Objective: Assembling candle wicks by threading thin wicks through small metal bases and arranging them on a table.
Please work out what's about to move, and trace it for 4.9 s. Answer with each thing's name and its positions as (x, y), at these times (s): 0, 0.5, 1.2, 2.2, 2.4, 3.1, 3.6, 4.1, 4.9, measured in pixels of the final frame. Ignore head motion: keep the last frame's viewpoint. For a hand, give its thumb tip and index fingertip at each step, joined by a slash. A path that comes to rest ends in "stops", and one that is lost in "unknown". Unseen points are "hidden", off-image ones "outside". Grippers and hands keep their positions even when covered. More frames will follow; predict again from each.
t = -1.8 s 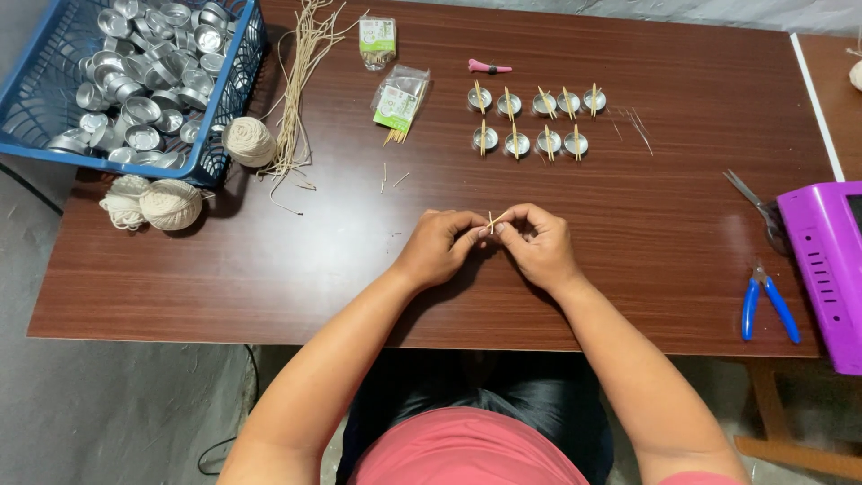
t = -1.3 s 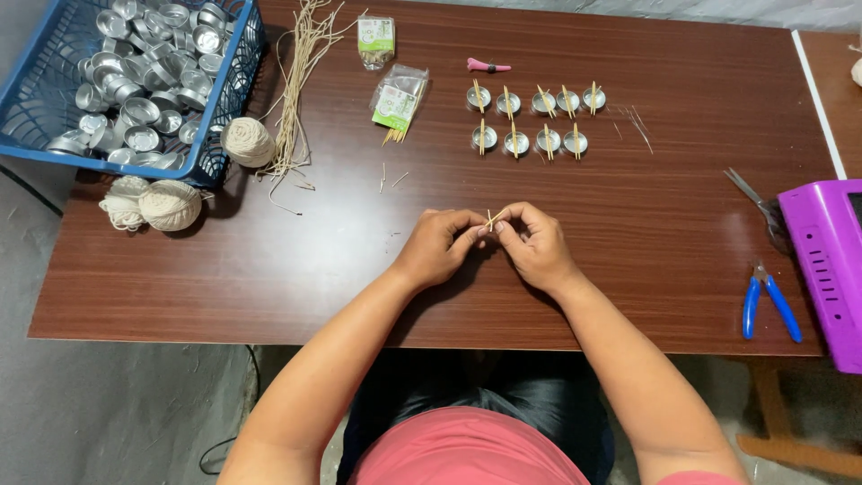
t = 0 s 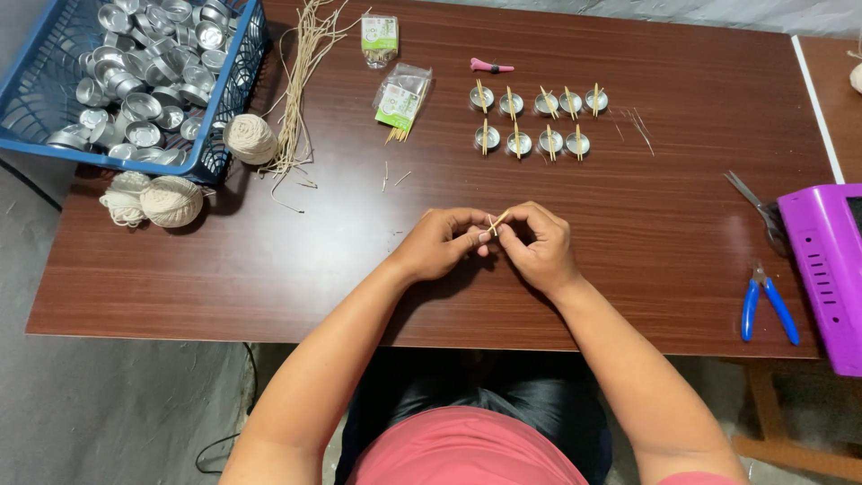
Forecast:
right hand: (501, 223)/(501, 222) (501, 225)/(501, 224) (499, 222)/(502, 227) (498, 226)/(500, 225) (498, 230)/(499, 229) (498, 231)/(500, 225) (501, 232)/(504, 228) (501, 229)/(504, 223) (515, 225)/(516, 203)

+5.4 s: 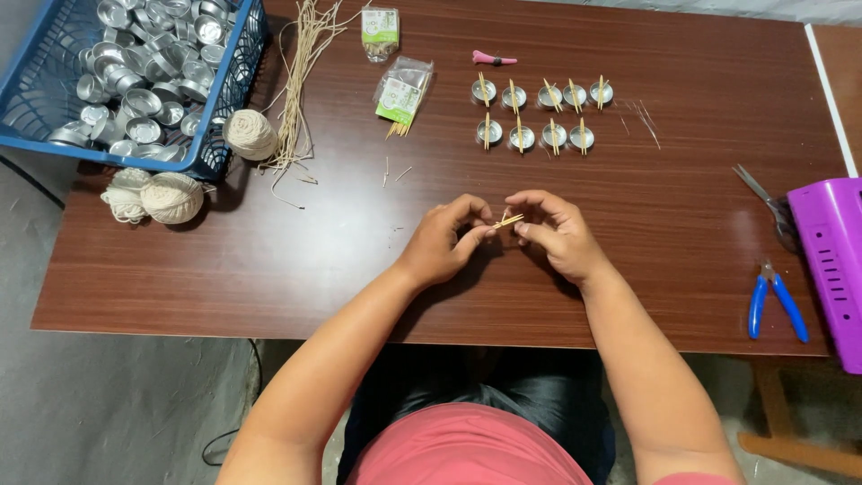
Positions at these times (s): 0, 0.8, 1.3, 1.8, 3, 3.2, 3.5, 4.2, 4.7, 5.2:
left hand: (491, 231)/(490, 218) (489, 226)/(493, 212) (487, 224)/(495, 215) (488, 222)/(496, 214) (495, 231)/(500, 228) (496, 230)/(500, 228) (496, 233)/(500, 233) (493, 226)/(498, 226) (491, 221)/(496, 219) (489, 225)/(490, 224)
right hand: (517, 227)/(510, 200) (507, 218)/(507, 208) (503, 213)/(503, 209) (505, 216)/(503, 217) (510, 227)/(508, 214) (505, 221)/(504, 212) (507, 220)/(505, 219) (505, 222)/(504, 217) (498, 218)/(499, 218) (500, 217)/(501, 218)

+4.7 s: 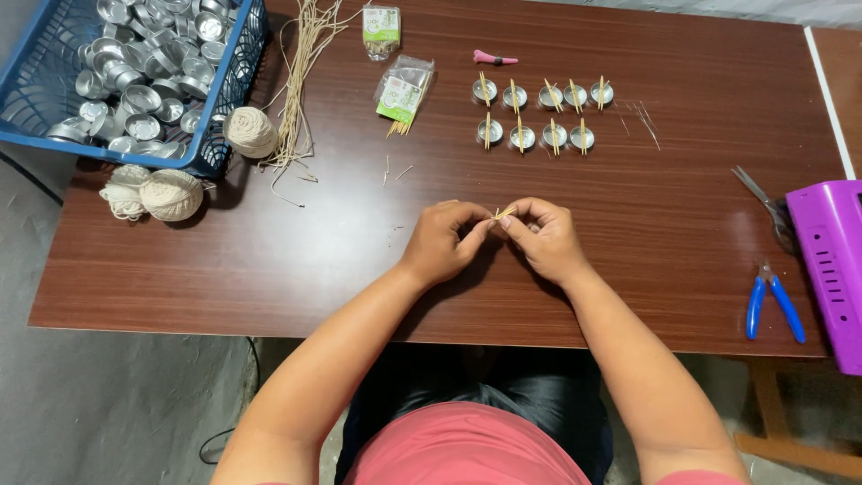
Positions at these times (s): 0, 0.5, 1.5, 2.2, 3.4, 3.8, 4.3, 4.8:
right hand: (498, 218)/(499, 217) (500, 216)/(501, 218) (520, 219)/(505, 219) (504, 230)/(497, 212) (496, 227)/(495, 218) (495, 232)/(494, 218) (497, 230)/(493, 220) (499, 225)/(497, 217)

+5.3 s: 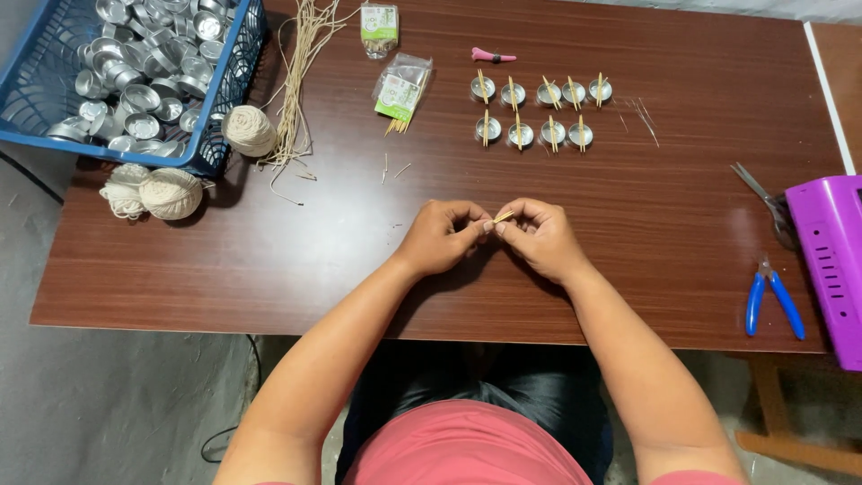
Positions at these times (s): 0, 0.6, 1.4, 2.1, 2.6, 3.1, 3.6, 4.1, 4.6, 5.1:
right hand: (493, 225)/(492, 216) (498, 226)/(500, 225) (505, 228)/(499, 218) (497, 224)/(496, 224) (501, 232)/(500, 232) (498, 228)/(494, 222) (510, 211)/(504, 211) (506, 213)/(503, 218) (501, 212)/(498, 218) (507, 207)/(505, 214)

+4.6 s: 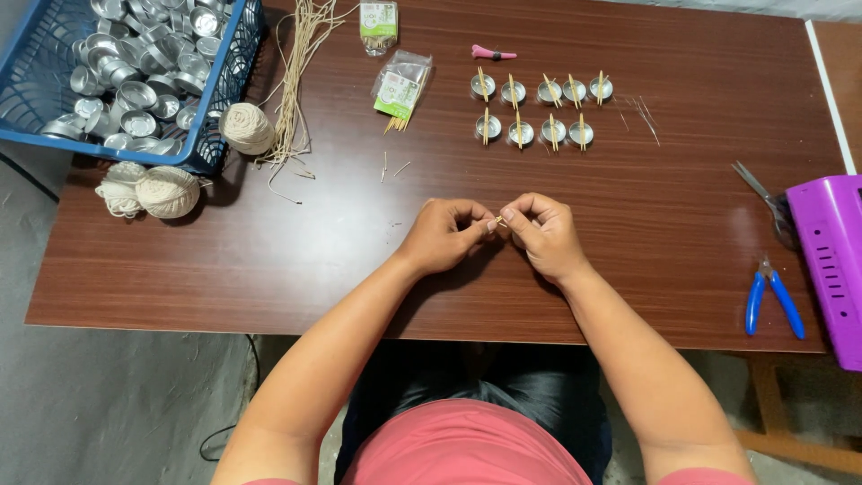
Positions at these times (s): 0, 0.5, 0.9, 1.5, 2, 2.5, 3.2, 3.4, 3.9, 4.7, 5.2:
pair of wooden toothpicks with wick: (498, 220) (499, 218) (496, 224) (496, 226) (494, 225) (500, 223) (487, 203) (486, 200) (512, 183) stops
left hand: (491, 227)/(497, 227) (493, 227)/(497, 231) (490, 233)/(495, 230) (489, 235)/(488, 230) (490, 235)/(490, 234) (493, 235)/(492, 242) (488, 214)/(493, 212) (491, 212)/(495, 207) (497, 221)/(498, 202) (198, 96)/(198, 101) (185, 99)/(197, 95)
right hand: (501, 211)/(498, 217) (507, 207)/(505, 213) (498, 214)/(499, 215) (499, 215)/(498, 217) (499, 214)/(497, 216) (499, 209)/(496, 213) (492, 224)/(487, 216) (487, 221)/(482, 222) (507, 203)/(502, 213) (502, 208)/(500, 212) (502, 208)/(502, 214)

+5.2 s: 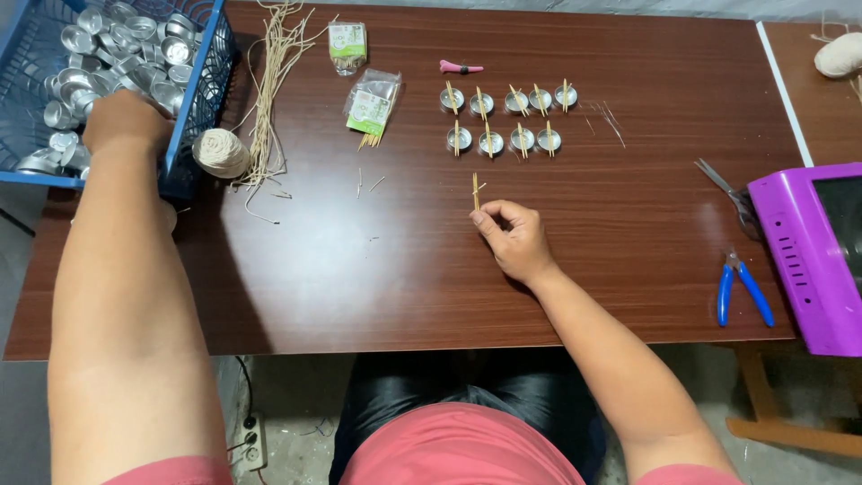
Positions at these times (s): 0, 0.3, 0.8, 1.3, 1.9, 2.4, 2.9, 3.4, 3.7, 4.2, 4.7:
pair of wooden toothpicks with wick: (475, 191) (474, 192) (485, 188) (461, 209) (456, 213) stops
small aluminum tealight cup: hidden (116, 62) (437, 209) (451, 210) (457, 211) stops
left hand: (159, 126)/(171, 121) (95, 73)/(104, 76) (429, 206)/(427, 201) (450, 234)/(446, 195) (456, 231)/(447, 205) (457, 230)/(446, 213) (455, 238)/(447, 194) (457, 249)/(451, 186) (461, 247)/(449, 182) (461, 247)/(451, 186) (457, 254)/(454, 177)
right hand: (475, 216)/(475, 222) (472, 216)/(473, 223) (484, 209)/(480, 215) (474, 231)/(470, 234) (465, 231)/(464, 239) (465, 233)/(470, 240) (472, 239)/(473, 224) (483, 221)/(483, 210) (473, 231)/(472, 195) (472, 231)/(469, 200) (468, 241)/(465, 206)

